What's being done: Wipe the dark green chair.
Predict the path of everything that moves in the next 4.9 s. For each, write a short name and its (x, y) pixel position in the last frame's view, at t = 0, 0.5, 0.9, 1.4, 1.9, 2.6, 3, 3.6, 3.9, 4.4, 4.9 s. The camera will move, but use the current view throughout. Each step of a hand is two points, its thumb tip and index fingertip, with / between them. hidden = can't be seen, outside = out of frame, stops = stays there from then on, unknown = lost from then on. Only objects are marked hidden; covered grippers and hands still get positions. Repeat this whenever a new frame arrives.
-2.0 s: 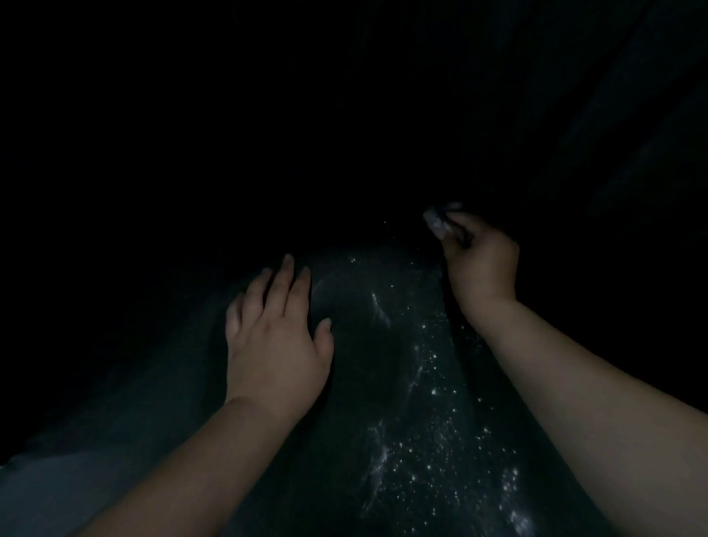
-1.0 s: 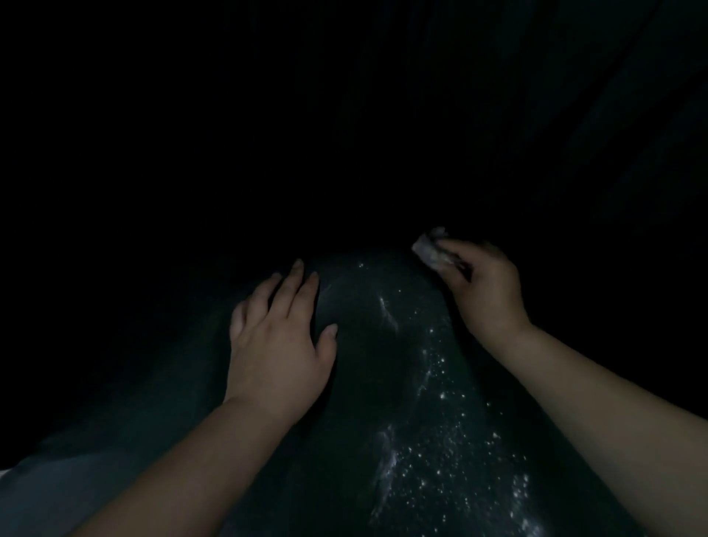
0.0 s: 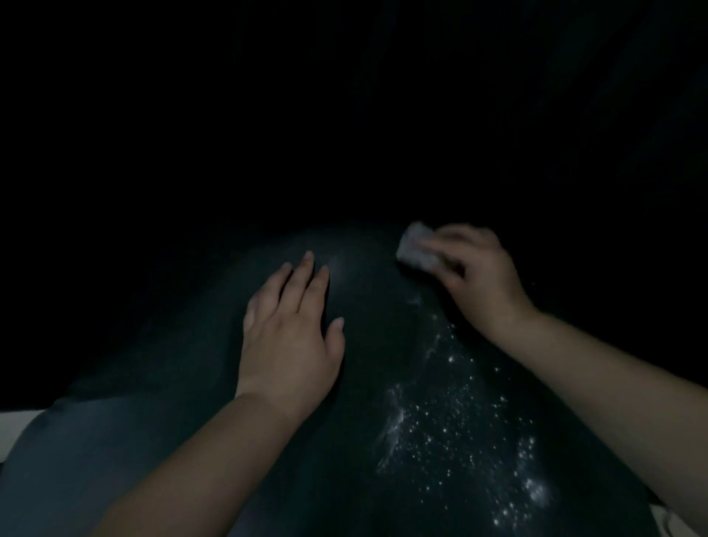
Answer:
small grey cloth: (418, 247) (429, 247) (423, 314) (420, 337) (393, 388) (383, 520) outside (401, 509) (485, 536) outside outside
left hand: (339, 315)/(320, 264) (346, 341)/(328, 288) (334, 385)/(321, 329) (297, 447)/(287, 387) (302, 472)/(292, 409) (280, 520)/(273, 453) outside/(272, 482) outside/(278, 495) outside/(319, 496) outside/(359, 493) outside/(390, 485)
right hand: (429, 266)/(419, 241) (438, 269)/(429, 241) (438, 340)/(425, 311) (428, 366)/(421, 333) (400, 414)/(395, 386) outside/(383, 507) outside outside/(398, 507) outside/(490, 534) outside outside

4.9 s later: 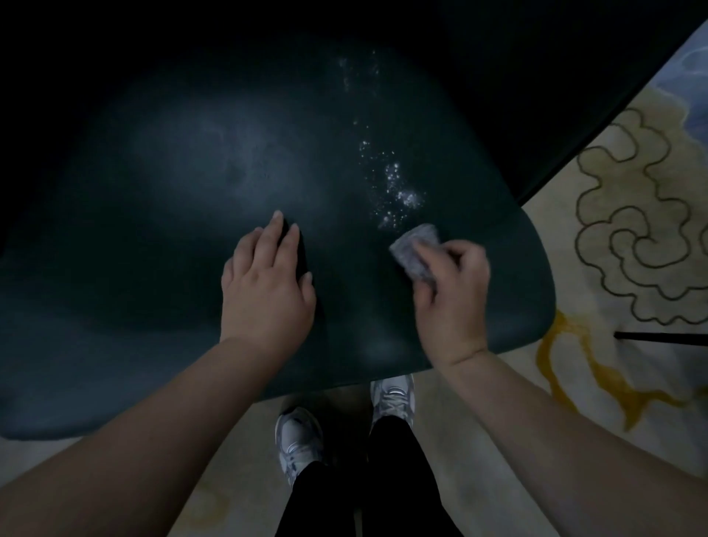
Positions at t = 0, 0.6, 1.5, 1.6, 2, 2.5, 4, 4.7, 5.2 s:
small grey cloth: (415, 251) (396, 205) (407, 164) (405, 137) (396, 150) (405, 168) (349, 162) (428, 168) (400, 106)
left hand: (305, 275)/(288, 226) (308, 237)/(292, 195) (301, 216)/(286, 175) (301, 215)/(286, 174) (298, 212)/(285, 173) (287, 216)/(273, 176) (288, 164)/(271, 124) (296, 166)/(280, 126) (294, 162)/(280, 122)
right hand: (424, 280)/(416, 243) (403, 227)/(400, 194) (411, 184)/(406, 157) (408, 155)/(406, 130) (402, 172)/(398, 144) (409, 194)/(408, 162) (364, 190)/(349, 150) (431, 190)/(433, 155) (405, 127)/(403, 98)

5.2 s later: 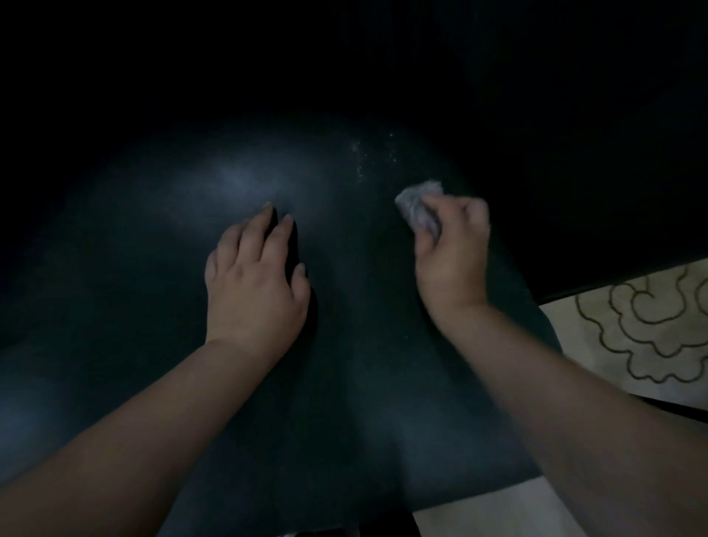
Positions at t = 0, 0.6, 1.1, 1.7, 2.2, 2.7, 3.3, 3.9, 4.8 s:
small grey cloth: (419, 206) (352, 182) (361, 161) (353, 131) (382, 175) (444, 261) (404, 313) (273, 397) hidden
left hand: (297, 268)/(282, 219) (284, 232)/(266, 186) (280, 234)/(262, 190) (236, 252)/(214, 210) (239, 300)/(220, 255) (267, 347)/(247, 296) (220, 416)/(201, 363) outside unknown
right hand: (425, 229)/(423, 197) (368, 205)/(353, 173) (376, 183)/(364, 151) (364, 147)/(348, 123) (389, 195)/(377, 169) (447, 284)/(448, 245) (385, 321)/(399, 326) (277, 440)/(258, 358) unknown

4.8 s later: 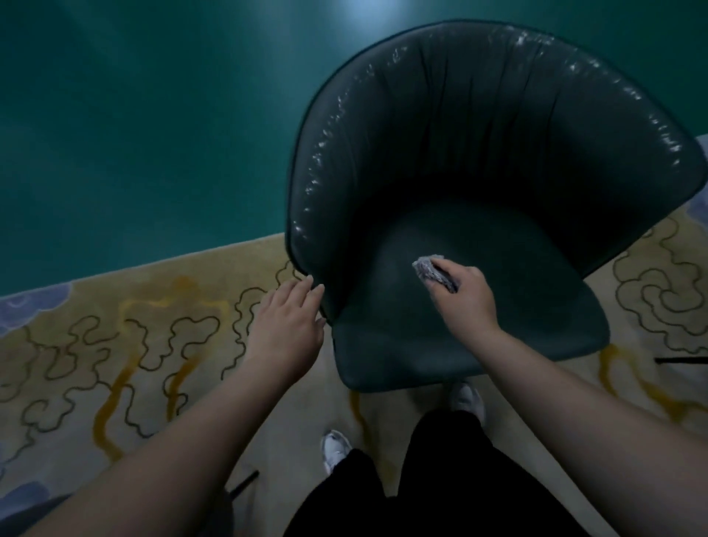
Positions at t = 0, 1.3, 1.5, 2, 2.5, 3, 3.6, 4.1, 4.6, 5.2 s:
small grey cloth: (433, 271) (334, 223) (323, 227) (318, 213) (312, 218) (302, 233) (310, 201) (307, 202) (311, 188) (333, 132)
left hand: (323, 312)/(319, 277) (294, 200)/(296, 151) (293, 202)/(297, 149) (297, 193)/(294, 138) (299, 191)/(297, 128) (298, 187)/(298, 128) (299, 178)/(299, 122) (297, 165)/(300, 114) (301, 154)/(303, 103) (311, 123)/(326, 80)
right hand: (430, 279)/(430, 257) (330, 227)/(339, 208) (318, 233)/(328, 212) (311, 220)/(332, 204) (304, 232)/(319, 206) (295, 249)/(308, 217) (306, 219)/(313, 187) (304, 220)/(311, 185) (306, 203)/(314, 171) (325, 146)/(337, 121)

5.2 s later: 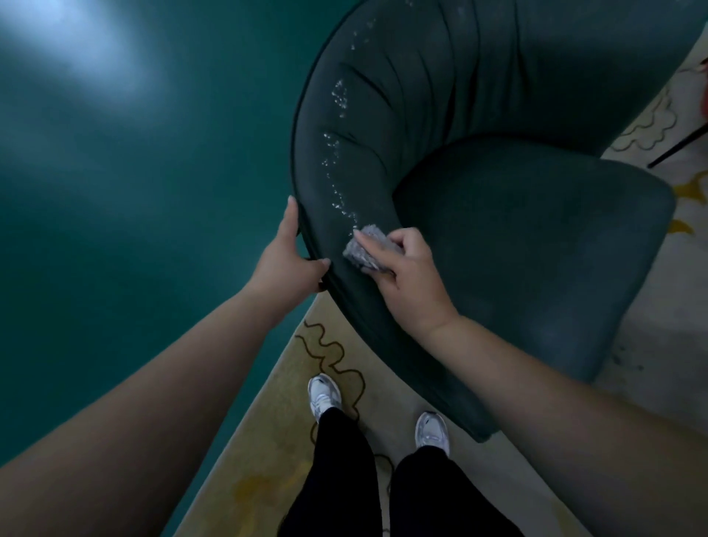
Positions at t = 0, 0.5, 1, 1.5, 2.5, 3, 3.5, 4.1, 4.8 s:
small grey cloth: (370, 248) (369, 244) (364, 259) (354, 231) (336, 136) (339, 131) (354, 80) (341, 122) (344, 95)
left hand: (325, 259)/(292, 194) (320, 242)/(288, 174) (318, 233)/(285, 166) (312, 206)/(286, 139) (307, 164)/(297, 94) (302, 133)/(308, 68) (308, 117)/(317, 51) (309, 118)/(314, 36) (310, 118)/(317, 45)
right hand: (374, 271)/(363, 233) (370, 267)/(359, 222) (364, 281)/(352, 238) (358, 255)/(346, 209) (339, 159)/(330, 114) (341, 155)/(338, 108) (347, 98)/(357, 59) (339, 143)/(340, 94) (342, 117)/(342, 71)

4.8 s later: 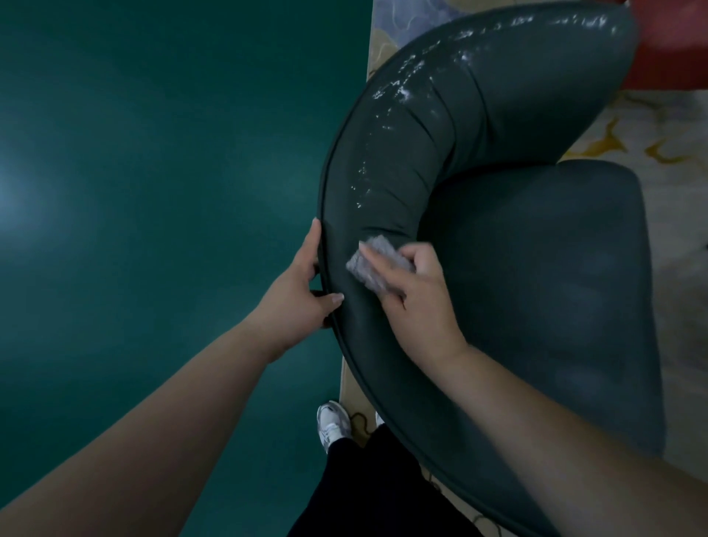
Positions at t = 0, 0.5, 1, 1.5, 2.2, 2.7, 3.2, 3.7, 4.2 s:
small grey cloth: (376, 264) (378, 265) (363, 229) (365, 183) (373, 135) (429, 110) (446, 107) (453, 61) (443, 74)
left hand: (339, 294)/(317, 216) (337, 279)/(317, 205) (331, 218)/(330, 138) (331, 187)/(350, 108) (342, 154)/(364, 76) (354, 110)/(395, 44) (362, 105)/(405, 41) stops
right hand: (380, 285)/(367, 242) (378, 282)/(370, 238) (364, 247)/(354, 204) (364, 202)/(362, 156) (371, 151)/(370, 106) (424, 115)/(443, 90) (440, 103)/(461, 99) (446, 62)/(464, 43) (438, 80)/(452, 51)

